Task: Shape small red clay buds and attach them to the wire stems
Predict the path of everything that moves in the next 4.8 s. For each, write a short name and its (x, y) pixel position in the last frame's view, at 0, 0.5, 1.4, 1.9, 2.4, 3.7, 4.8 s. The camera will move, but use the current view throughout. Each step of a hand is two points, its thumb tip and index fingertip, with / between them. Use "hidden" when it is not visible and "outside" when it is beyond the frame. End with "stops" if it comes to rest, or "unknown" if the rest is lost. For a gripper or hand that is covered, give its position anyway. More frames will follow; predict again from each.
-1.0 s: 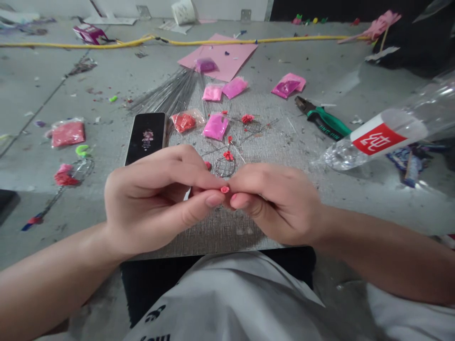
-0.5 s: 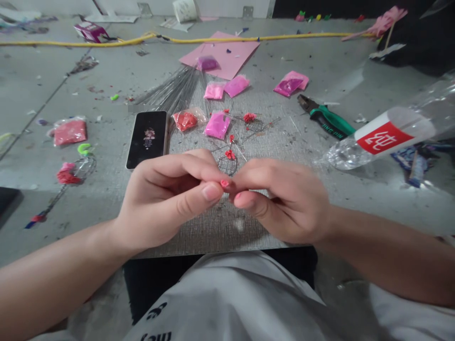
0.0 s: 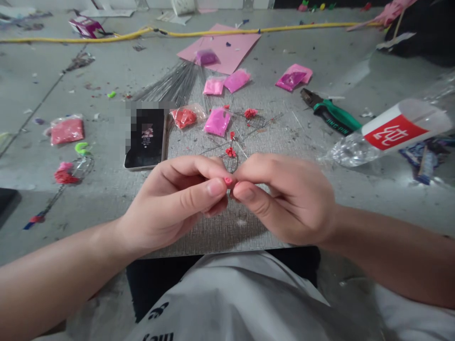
small red clay rosebud: (228, 180) (229, 190) (230, 197) (231, 204) (231, 207) (228, 223) (221, 198)
left hand: (222, 183)/(236, 187) (224, 200)/(240, 196) (225, 208)/(240, 205) (225, 220)/(242, 211) (229, 220)/(237, 213) (233, 228)/(244, 232) (222, 192)/(223, 196)
right hand: (231, 199)/(231, 199) (229, 212)/(227, 209) (229, 217)/(233, 210) (227, 223)/(236, 214) (225, 226)/(239, 218) (225, 246)/(251, 237) (239, 152)/(226, 151)

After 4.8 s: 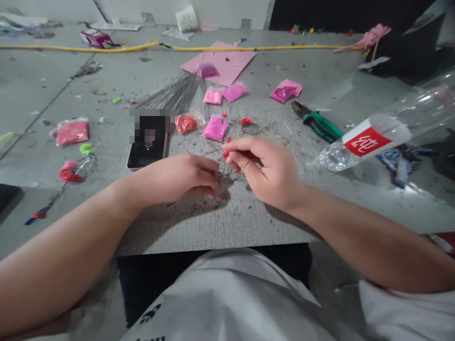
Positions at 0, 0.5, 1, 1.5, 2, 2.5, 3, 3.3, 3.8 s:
lump of red clay: hidden (201, 166) (213, 154) (217, 163) (206, 168) (203, 165) (200, 163) hidden hidden
left hand: (218, 192)/(220, 196) (200, 178)/(207, 167) (213, 167)/(222, 153) (223, 173)/(224, 162) (212, 174)/(213, 170) (210, 169)/(210, 164) (212, 170)/(213, 162) (223, 174)/(223, 181) (222, 176)/(221, 186)
right hand: (234, 154)/(223, 154) (227, 162)/(228, 168) (228, 160)/(224, 155) (229, 166)/(228, 167) (231, 156)/(234, 165) (225, 167)/(226, 172) (220, 175)/(224, 177) (222, 179)/(216, 177) (224, 178)/(216, 178)

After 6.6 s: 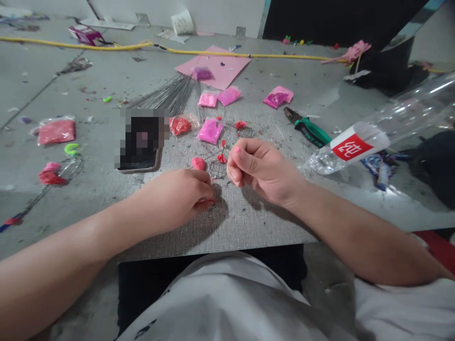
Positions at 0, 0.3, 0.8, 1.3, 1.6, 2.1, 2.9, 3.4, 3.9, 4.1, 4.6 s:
small red clay rosebud: (214, 202) (221, 185) (213, 190) (217, 189) (219, 189) (219, 193) (215, 188) (218, 179) (218, 180) (216, 181) (220, 192)
tiny red clay petal: hidden (247, 135) (233, 189) (228, 189) (225, 187) (227, 187) (230, 184) (247, 213) (238, 214) (242, 212) (229, 194)
left hand: (210, 201)/(215, 207) (216, 192)/(223, 194) (214, 199)/(219, 196) (220, 197)/(219, 194) (221, 194)/(223, 191) (220, 198)/(222, 196) (215, 196)/(221, 191) (217, 180)/(221, 186) (216, 185)/(225, 185) (214, 186)/(226, 189) (217, 199)/(232, 191)
right hand: (232, 149)/(236, 170) (245, 132)/(234, 167) (231, 199)/(220, 216) (222, 198)/(220, 215) (222, 195)/(220, 214) (222, 195)/(220, 214) (225, 195)/(219, 214) (245, 213)/(219, 207) (237, 212)/(215, 206) (237, 205)/(212, 206) (227, 195)/(231, 211)

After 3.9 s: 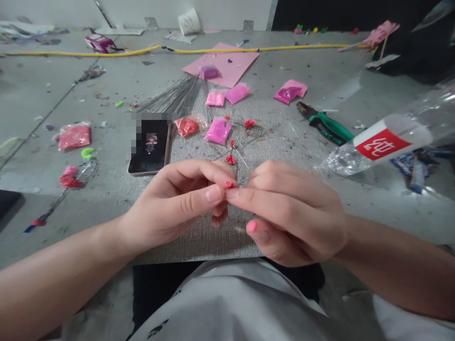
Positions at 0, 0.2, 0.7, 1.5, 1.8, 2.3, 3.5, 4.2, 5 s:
small red clay rosebud: (228, 185) (227, 186) (231, 197) (234, 205) (233, 204) (234, 212) (231, 218) stops
tiny red clay petal: (252, 226) (257, 225) (241, 202) (240, 205) (239, 204) hidden hidden hidden hidden
left hand: (227, 193)/(237, 192) (225, 193)/(237, 197) (227, 207)/(245, 200) (234, 216)/(247, 207) (232, 215)/(243, 207) (239, 223)/(237, 217) (236, 231)/(237, 229) (239, 235)/(238, 227) (239, 233)/(251, 232)
right hand: (252, 226)/(226, 216) (251, 217)/(222, 216) (239, 204)/(244, 220) (234, 210)/(242, 220) (234, 210)/(243, 221) (234, 217)/(246, 227) (231, 226)/(238, 226) (232, 226)/(245, 235) (227, 230)/(245, 235)

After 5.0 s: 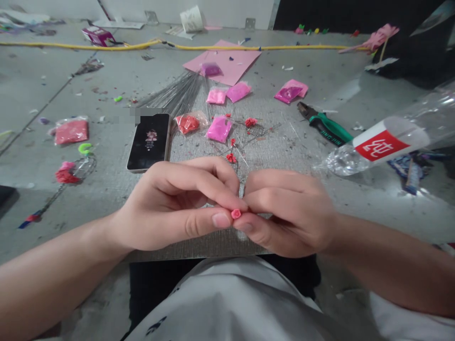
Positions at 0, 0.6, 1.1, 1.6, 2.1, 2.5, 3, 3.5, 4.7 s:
small red clay rosebud: (236, 214) (227, 200) stops
lump of red clay: hidden (205, 163) (205, 165) (205, 165) (221, 154) (221, 162) (217, 162) (194, 150) (190, 151)
left hand: (242, 229)/(255, 228) (226, 196)/(229, 204) (214, 173)/(224, 174) (208, 170)/(210, 167) (228, 166)/(230, 142) (230, 172)/(229, 159) (227, 168)/(225, 160) (200, 154)/(201, 146) (226, 180)/(217, 196)
right hand: (230, 226)/(247, 232) (266, 160)/(264, 191) (243, 162)/(252, 186) (243, 159)/(257, 184) (237, 167)/(234, 166) (238, 169)/(235, 168) (245, 158)/(249, 175) (229, 168)/(236, 171) (232, 184)/(216, 184)

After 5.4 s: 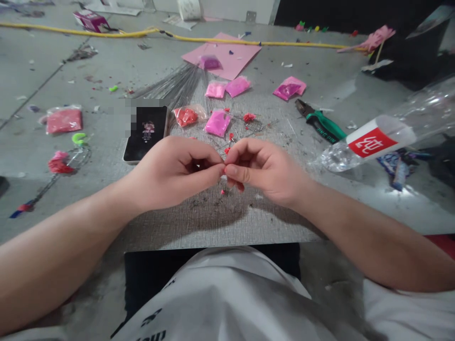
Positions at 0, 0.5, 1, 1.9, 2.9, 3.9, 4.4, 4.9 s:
small red clay rosebud: (223, 192) (223, 192) (223, 186) (226, 168) (227, 162) (227, 164) stops
tiny red clay petal: (225, 170) (229, 163) (229, 164) (236, 172) (238, 168) (242, 165) (240, 167) (238, 171)
left hand: (225, 172)/(215, 185) (210, 187)/(221, 189) unknown
right hand: (221, 181)/(230, 168) (228, 166)/(234, 167) (231, 169)/(233, 170) (230, 179)/(224, 175) (234, 175)/(224, 188) (243, 172)/(229, 196) (241, 174)/(228, 195) (236, 178)/(226, 189)

